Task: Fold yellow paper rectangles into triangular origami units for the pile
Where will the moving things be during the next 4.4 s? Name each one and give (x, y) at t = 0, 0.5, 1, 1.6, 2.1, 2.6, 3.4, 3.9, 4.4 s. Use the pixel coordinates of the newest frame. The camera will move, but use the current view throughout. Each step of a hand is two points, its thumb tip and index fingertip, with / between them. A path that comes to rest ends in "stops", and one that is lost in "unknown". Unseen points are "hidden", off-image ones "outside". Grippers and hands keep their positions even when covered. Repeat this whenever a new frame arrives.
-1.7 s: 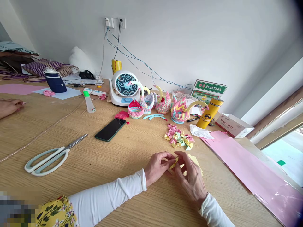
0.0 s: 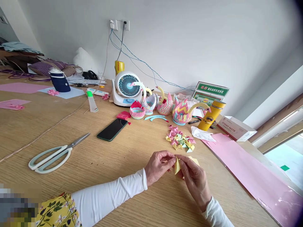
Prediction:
left hand: (178, 160)/(177, 162) (179, 159)/(177, 162) (178, 158)/(178, 163) (181, 164)/(178, 164) (180, 164)/(177, 166) (181, 165)/(177, 167) (182, 165)/(179, 169) stops
right hand: (181, 163)/(175, 157) (180, 166)/(174, 158) (180, 164)/(176, 155) (180, 163)/(174, 155) (180, 163)/(174, 157) (179, 163)/(174, 160) (182, 162)/(180, 165) (183, 162)/(180, 164) (181, 164)/(177, 166)

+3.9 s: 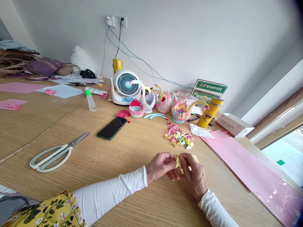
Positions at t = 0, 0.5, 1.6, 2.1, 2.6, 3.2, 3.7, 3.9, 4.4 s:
left hand: (181, 162)/(179, 165) (180, 162)/(178, 164) (179, 160)/(177, 161) (178, 161)/(176, 163) (178, 160)/(175, 163) (177, 157)/(174, 159) stops
right hand: (182, 159)/(179, 160) (180, 160)/(177, 162) (180, 161)/(180, 166) (179, 164)/(179, 170) (181, 161)/(181, 168) (181, 160)/(181, 166) (181, 160)/(180, 166) stops

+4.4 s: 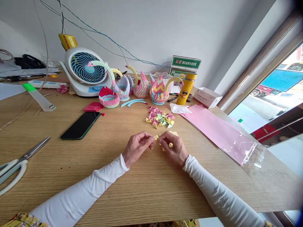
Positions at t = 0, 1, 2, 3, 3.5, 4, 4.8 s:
yellow paper rectangle: hidden hidden (171, 141) (173, 134) (159, 149) (159, 140) (157, 139)
left hand: (156, 138)/(154, 142) (157, 141)/(153, 146) (154, 139)/(153, 144) (156, 139)/(154, 143) (157, 142)/(154, 145) (155, 139)/(151, 143) (149, 138)/(154, 140)
right hand: (160, 140)/(160, 144) (162, 145)/(164, 149) (174, 133)/(172, 132) (176, 130)/(174, 122) (160, 141)/(157, 133) (159, 140)/(161, 140) (163, 138)/(162, 140)

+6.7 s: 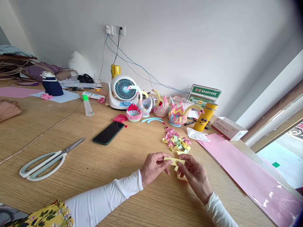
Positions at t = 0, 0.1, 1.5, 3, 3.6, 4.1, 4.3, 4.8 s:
left hand: (174, 162)/(174, 162) (174, 162)/(173, 162) (173, 164)/(172, 172) (175, 167)/(172, 171) (174, 165)/(171, 170) (172, 158)/(168, 163) (174, 159)/(170, 163) (174, 161)/(174, 164)
right hand: (178, 163)/(178, 158) (178, 162)/(178, 157) (175, 163)/(178, 169) (178, 161)/(180, 171) (177, 161)/(178, 170) (172, 166)/(173, 173) (171, 167)/(174, 176) (170, 166)/(173, 178)

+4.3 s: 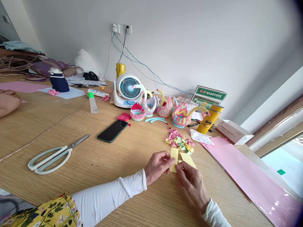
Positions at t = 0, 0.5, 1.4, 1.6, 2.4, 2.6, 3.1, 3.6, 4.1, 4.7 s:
yellow paper rectangle: (174, 160) (173, 162) (180, 166) (180, 168) (184, 166) (187, 164) (180, 170) (182, 172) (178, 160) (177, 162)
left hand: (178, 160)/(174, 164) (179, 162)/(178, 165) (178, 164)/(176, 166) (178, 165)/(177, 168) (178, 167)/(175, 170) (178, 166)/(175, 170) (181, 169)/(177, 173) (180, 172)/(176, 175) (177, 162)/(174, 165) (176, 163)/(174, 165)
right hand: (175, 168)/(177, 177) (174, 167)/(177, 179) (187, 159)/(186, 166) (181, 162)/(182, 168) (183, 160)/(185, 168) (189, 158)/(188, 165) (177, 167)/(181, 172) (189, 158)/(188, 162) (179, 163)/(179, 168) (179, 164)/(178, 166)

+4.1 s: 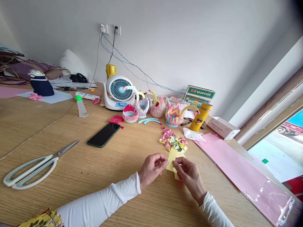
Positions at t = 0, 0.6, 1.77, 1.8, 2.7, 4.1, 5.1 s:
yellow paper rectangle: (171, 160) (171, 161) (172, 166) stops

